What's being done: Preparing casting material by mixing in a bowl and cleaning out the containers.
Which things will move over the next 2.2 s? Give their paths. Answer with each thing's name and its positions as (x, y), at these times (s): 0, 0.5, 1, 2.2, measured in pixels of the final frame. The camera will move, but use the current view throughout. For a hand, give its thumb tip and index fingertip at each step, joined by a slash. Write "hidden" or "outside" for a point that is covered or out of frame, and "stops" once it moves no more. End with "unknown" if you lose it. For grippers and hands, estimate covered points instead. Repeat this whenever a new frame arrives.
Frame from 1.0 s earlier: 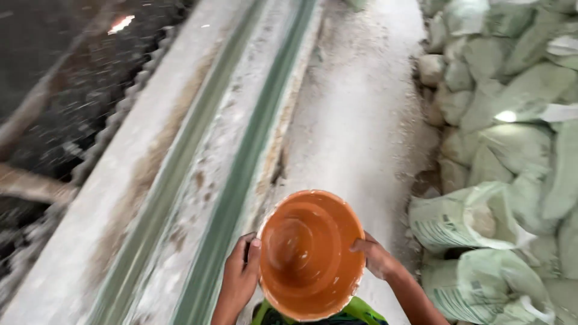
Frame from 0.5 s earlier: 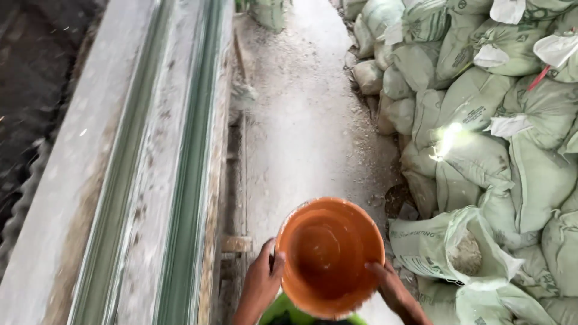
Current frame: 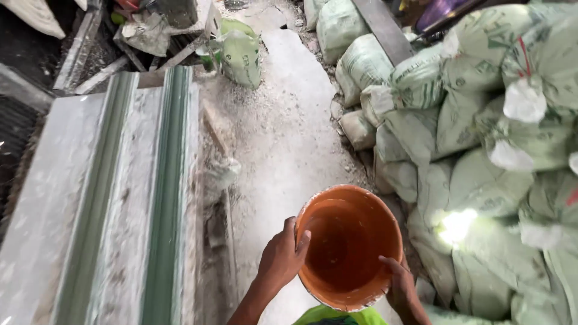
orange plastic bucket: (349, 247) (341, 177) (354, 156) outside
left hand: (309, 234)/(298, 223) (300, 174)/(294, 168) (299, 132)/(301, 130) outside
right hand: (383, 259)/(384, 242) (379, 183)/(385, 163) (392, 165)/(399, 151) outside

